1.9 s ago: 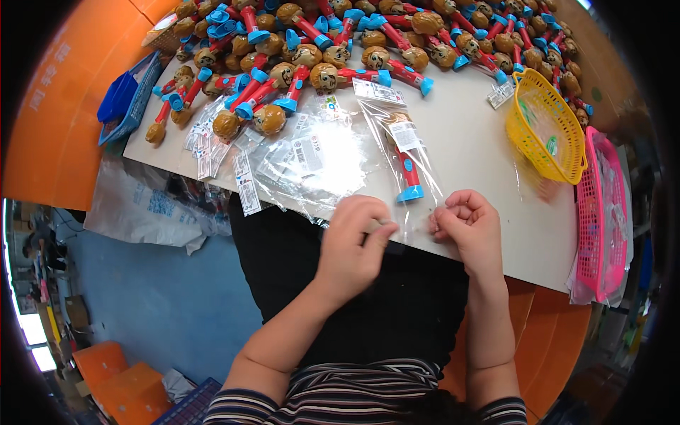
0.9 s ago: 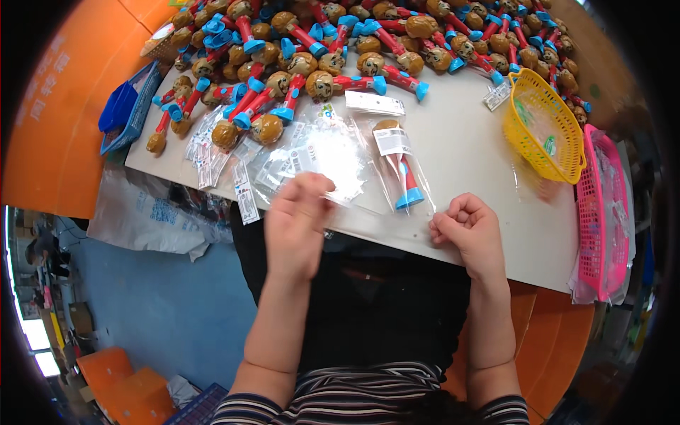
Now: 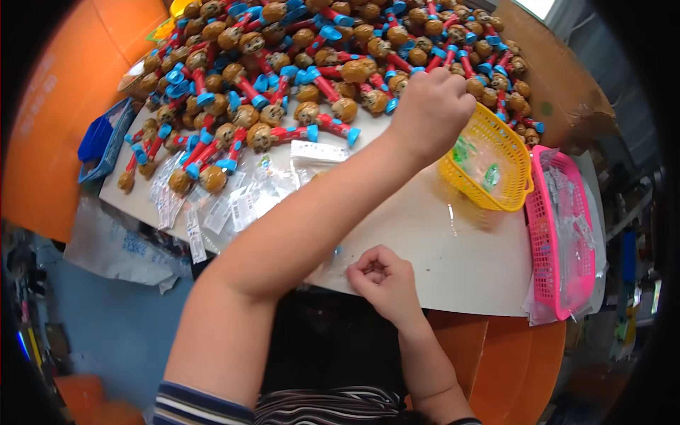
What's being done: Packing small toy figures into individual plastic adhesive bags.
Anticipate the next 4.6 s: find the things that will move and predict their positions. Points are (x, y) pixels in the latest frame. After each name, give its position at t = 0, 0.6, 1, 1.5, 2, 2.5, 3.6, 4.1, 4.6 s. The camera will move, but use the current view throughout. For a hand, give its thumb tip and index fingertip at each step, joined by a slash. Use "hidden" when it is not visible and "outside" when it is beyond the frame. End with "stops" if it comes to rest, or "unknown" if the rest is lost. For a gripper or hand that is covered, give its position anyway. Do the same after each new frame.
red and blue toy figure with brown head: (317, 202) (317, 202) (317, 202) (317, 202) (317, 202) (301, 220) (304, 235) (304, 236) (304, 245)
clear plastic bag with printed label: (316, 168) (316, 168) (316, 168) (316, 168) (316, 168) (314, 215) (309, 231) (309, 233) (305, 241)
left hand: (461, 111)/(462, 106) (359, 170)/(362, 162) (346, 201)/(355, 178) (330, 257)/(341, 249) (306, 273)/(310, 262) (312, 273)/(319, 262) (303, 295)/(306, 285) (299, 293)/(306, 285) (305, 302)/(304, 293)
right hand: (351, 273)/(358, 268) (403, 210)/(423, 184) (480, 131)/(485, 117) (500, 156)/(502, 143) (364, 267)/(353, 250) (375, 270)/(371, 264) (364, 283)/(361, 278) (365, 284)/(364, 280) (357, 298)/(359, 288)

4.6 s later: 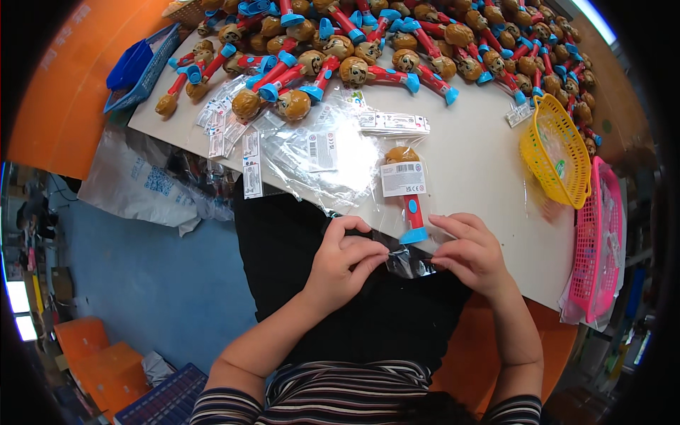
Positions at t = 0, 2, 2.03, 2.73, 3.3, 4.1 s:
clear plastic bag with printed label: (403, 191) (402, 182) (403, 184) (414, 184) (412, 183) (407, 187)
left hand: (378, 259)/(382, 249) (391, 248)/(387, 237) (393, 250)/(388, 235) (416, 196)/(430, 182) (376, 274)/(393, 239) (380, 253)/(380, 252)
right hand: (437, 262)/(444, 252) (436, 244)/(437, 229) (436, 244)/(437, 231) (431, 255)/(435, 249) (442, 258)/(449, 248) (444, 242)/(445, 247)

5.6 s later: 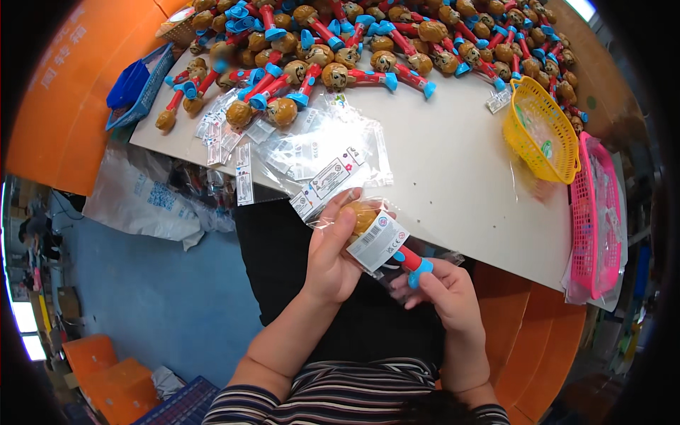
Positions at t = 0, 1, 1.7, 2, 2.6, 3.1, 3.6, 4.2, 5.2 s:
red and blue toy figure with brown head: (389, 244) (399, 241) (417, 234) (411, 237) (396, 219) (398, 212) (407, 227) (225, 249) hidden
clear plastic bag with printed label: (372, 234) (386, 222) (410, 215) (405, 217) (387, 205) (389, 200) (403, 212) (224, 249) hidden
left hand: (343, 209)/(357, 189) (355, 201)/(381, 176) (378, 199)/(389, 199) (380, 206)/(382, 206) (385, 193)/(376, 181) (388, 195)/(391, 179) (406, 190)/(384, 175) (183, 236)/(193, 226) (376, 187)/(362, 153)
right hand: (416, 279)/(401, 272) (432, 274)/(409, 258) (432, 282)/(415, 237) (407, 291)/(420, 257) (417, 264)/(407, 239) (428, 260)/(419, 235) (394, 275)/(398, 256) (438, 246)/(435, 224) (438, 219)/(432, 211)

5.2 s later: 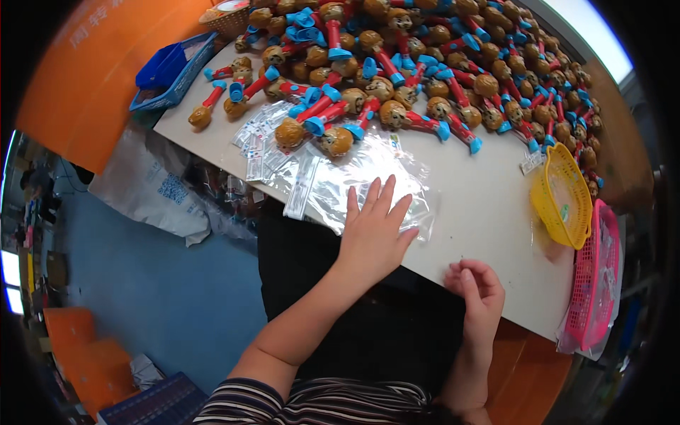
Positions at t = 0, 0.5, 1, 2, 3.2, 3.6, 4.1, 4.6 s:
red and blue toy figure with brown head: (455, 123) (455, 123) (455, 123) (455, 123) (455, 123) (455, 123) (484, 156) (471, 257)
clear plastic bag with printed label: (389, 198) (392, 228) (411, 220) (432, 204) (417, 198) (403, 198) (409, 212) (407, 198)
left hand: (415, 232)/(408, 197) (408, 238)/(413, 206) (429, 247)/(442, 208) (435, 256)/(433, 248) (433, 255)/(433, 225) (414, 249)/(425, 229) (428, 245)/(431, 234) (432, 227)/(432, 221)
right hand: (468, 271)/(462, 262) (454, 235)/(478, 206) (446, 265)/(454, 218) (467, 248)/(468, 231) (445, 230)/(458, 219) (467, 194)/(474, 176) (484, 178)/(484, 189) (477, 277)/(484, 255)

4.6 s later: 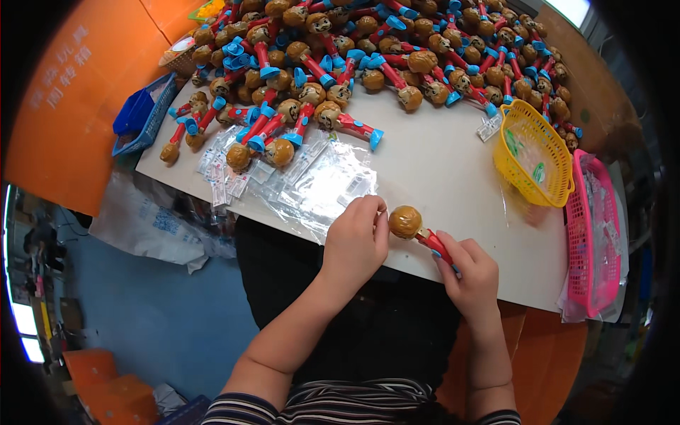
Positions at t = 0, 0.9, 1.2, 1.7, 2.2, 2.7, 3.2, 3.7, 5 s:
red and blue toy figure with brown head: (426, 237) (428, 233) (410, 247) (404, 247) (421, 230) (409, 226) (397, 223) (408, 216) (398, 212)
clear plastic bag with printed label: (348, 191) (334, 199) (342, 196) (366, 186) (382, 197) (383, 200) (392, 210) (405, 214) (403, 215)
left hand: (381, 214)/(378, 208) (387, 216)/(385, 213) (388, 219)/(384, 215) (399, 226)/(398, 218) (411, 236)/(412, 230) (398, 236)/(401, 225) (408, 269)/(414, 257) (417, 281)/(424, 270) (420, 286)/(422, 281)
right hand: (442, 257)/(443, 233) (438, 252)/(444, 230) (430, 268)/(429, 245) (418, 269)/(418, 250) (434, 259)/(419, 249) (425, 270)/(430, 239) (414, 272)/(420, 257) (424, 258)/(439, 238) (439, 268)/(435, 273)

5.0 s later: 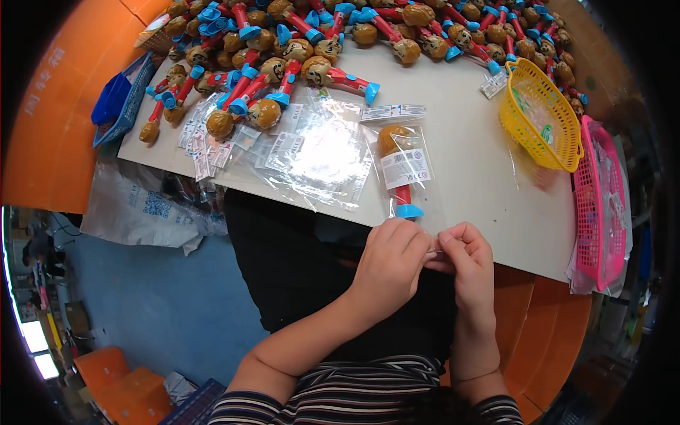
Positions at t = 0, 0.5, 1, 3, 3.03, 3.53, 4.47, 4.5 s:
red and blue toy figure with brown head: (399, 172) (405, 159) (402, 126) (415, 177) (415, 178) (412, 187) (383, 246) (384, 242)
clear plastic bag with printed label: (405, 175) (411, 173) (404, 120) (418, 180) (418, 180) (417, 187) (373, 240) (372, 237)
thin clear adhesive backing strip: (435, 252) (336, 214) hidden hidden hidden hidden hidden hidden
left hand: (428, 253)/(430, 248) (281, 199)/(287, 202) (550, 109)/(540, 100) (389, 239)/(391, 237) (389, 239)/(391, 237) (396, 245)/(389, 235) (358, 210)/(371, 203) (354, 204)/(366, 196)
right hand: (447, 233)/(443, 239) (450, 225)/(447, 232) (432, 230)/(430, 233) (456, 238)/(457, 243) (457, 237)/(459, 242) (452, 245)/(459, 236) (415, 292)/(436, 237) (409, 291)/(441, 233)

